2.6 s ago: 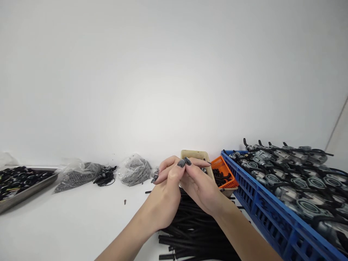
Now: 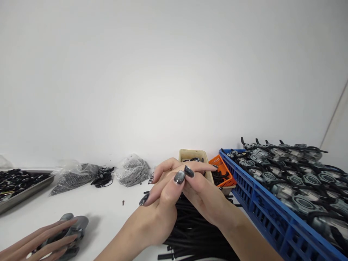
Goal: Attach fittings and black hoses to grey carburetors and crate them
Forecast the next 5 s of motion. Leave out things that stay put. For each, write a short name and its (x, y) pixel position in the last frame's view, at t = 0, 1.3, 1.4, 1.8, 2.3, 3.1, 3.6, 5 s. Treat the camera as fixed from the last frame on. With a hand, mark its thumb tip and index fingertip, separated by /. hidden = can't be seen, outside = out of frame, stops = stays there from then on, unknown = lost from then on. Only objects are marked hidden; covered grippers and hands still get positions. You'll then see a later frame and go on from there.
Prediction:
left hand: (182, 167)/(202, 173) (179, 165)/(204, 173) (181, 164)/(206, 174) (183, 165)/(204, 173) (184, 167)/(205, 173) (178, 160)/(211, 180) (176, 163)/(212, 173) (179, 153)/(197, 149)
right hand: (179, 165)/(144, 188) (180, 162)/(144, 177) (179, 163)/(144, 176) (179, 162)/(145, 179) (181, 162)/(145, 183) (173, 165)/(143, 181) (169, 168)/(139, 182) (179, 165)/(154, 159)

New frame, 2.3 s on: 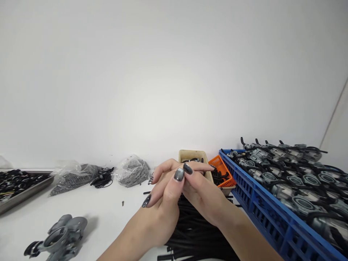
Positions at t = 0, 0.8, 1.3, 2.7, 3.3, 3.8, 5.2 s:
grey carburetor: (63, 237) (63, 237) (63, 237) (63, 237) (63, 237) (63, 237) outside
left hand: (183, 168)/(205, 174) (178, 160)/(211, 180) (176, 163)/(212, 173) (179, 153)/(197, 150) (67, 240)/(71, 259) outside outside/(147, 258)
right hand: (181, 162)/(145, 184) (173, 165)/(143, 181) (169, 168)/(139, 182) (179, 165)/(154, 160) (207, 146)/(195, 141) (196, 157)/(189, 156) (191, 179)/(189, 177)

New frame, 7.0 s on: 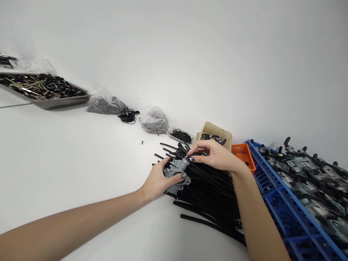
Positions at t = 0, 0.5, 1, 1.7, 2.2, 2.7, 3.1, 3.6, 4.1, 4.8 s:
metal cap fitting with black elbow: (187, 158) (187, 159) (187, 153) (189, 155) (189, 155) (186, 154) (182, 151) (188, 155) stops
left hand: (187, 173)/(179, 165) (186, 175)/(178, 167) (185, 175)/(179, 167) (186, 172)/(179, 164) (185, 174)/(179, 164) (187, 175)/(179, 163) (182, 167)/(175, 162) (184, 174)/(177, 165) (186, 178)/(178, 165) (186, 177)/(178, 165)
right hand: (190, 159)/(188, 157) (189, 163)/(182, 163) (177, 158)/(195, 163) (195, 151)/(195, 157) (192, 149)/(194, 162) (186, 150)/(181, 153) (192, 149)/(184, 154) (193, 152)/(199, 164) (190, 149)/(189, 158) (188, 156)/(208, 163)

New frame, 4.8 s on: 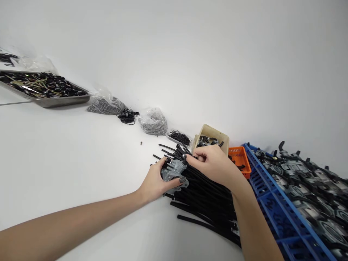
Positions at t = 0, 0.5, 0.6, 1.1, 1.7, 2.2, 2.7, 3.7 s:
grey carburetor: (173, 175) (171, 177) (171, 177) (169, 170) (170, 170) (162, 151) hidden (164, 154)
metal cap fitting with black elbow: (185, 158) (184, 159) (184, 158) (179, 150) (178, 150) (159, 128) hidden (162, 132)
black rubber hose: hidden hidden hidden hidden hidden hidden (213, 159) (216, 136)
left hand: (184, 178)/(176, 166) (182, 177)/(173, 170) (180, 174)/(172, 169) (178, 165)/(170, 162) (180, 165)/(172, 161) (151, 136)/(164, 144) unknown
right hand: (186, 157)/(205, 165) (178, 162)/(177, 165) (176, 159)/(176, 163) (176, 151)/(172, 152) (182, 154)/(176, 146) (192, 161)/(192, 161) (200, 149)/(201, 151) (203, 135)/(212, 133)

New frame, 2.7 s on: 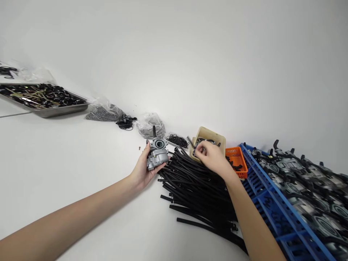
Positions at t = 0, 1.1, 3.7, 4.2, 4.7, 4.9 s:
grey carburetor: hidden (162, 157) (161, 162) (162, 167) (162, 156) (161, 156)
black rubber hose: (209, 161) (209, 138) (164, 179) (145, 148) (163, 162) (167, 162)
right hand: (197, 151)/(198, 153) (197, 138)/(206, 135) (164, 173)/(165, 140) (163, 189)/(168, 135) (175, 152)/(178, 138) (170, 159)/(170, 161)

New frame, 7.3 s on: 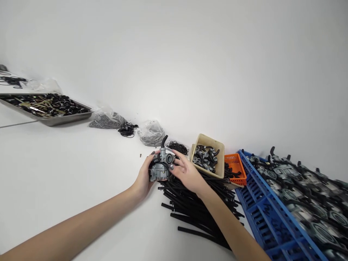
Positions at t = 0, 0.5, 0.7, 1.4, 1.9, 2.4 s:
grey carburetor: (162, 165) (176, 138) (226, 90) (333, 195) hidden hidden
metal cap fitting with black elbow: (164, 141) (179, 118) (237, 61) hidden hidden hidden
black rubber hose: (160, 165) (186, 145) (233, 101) hidden hidden hidden
left hand: (158, 152)/(162, 152) (159, 150)/(158, 140) (158, 152)/(161, 144) (169, 161)/(173, 154) (173, 168)/(178, 163) (173, 170)/(176, 165)
right hand: (166, 167)/(170, 151) (174, 150)/(184, 128) (222, 100)/(239, 74) (318, 192)/(311, 175) (326, 137)/(335, 130) (172, 131)/(169, 125)

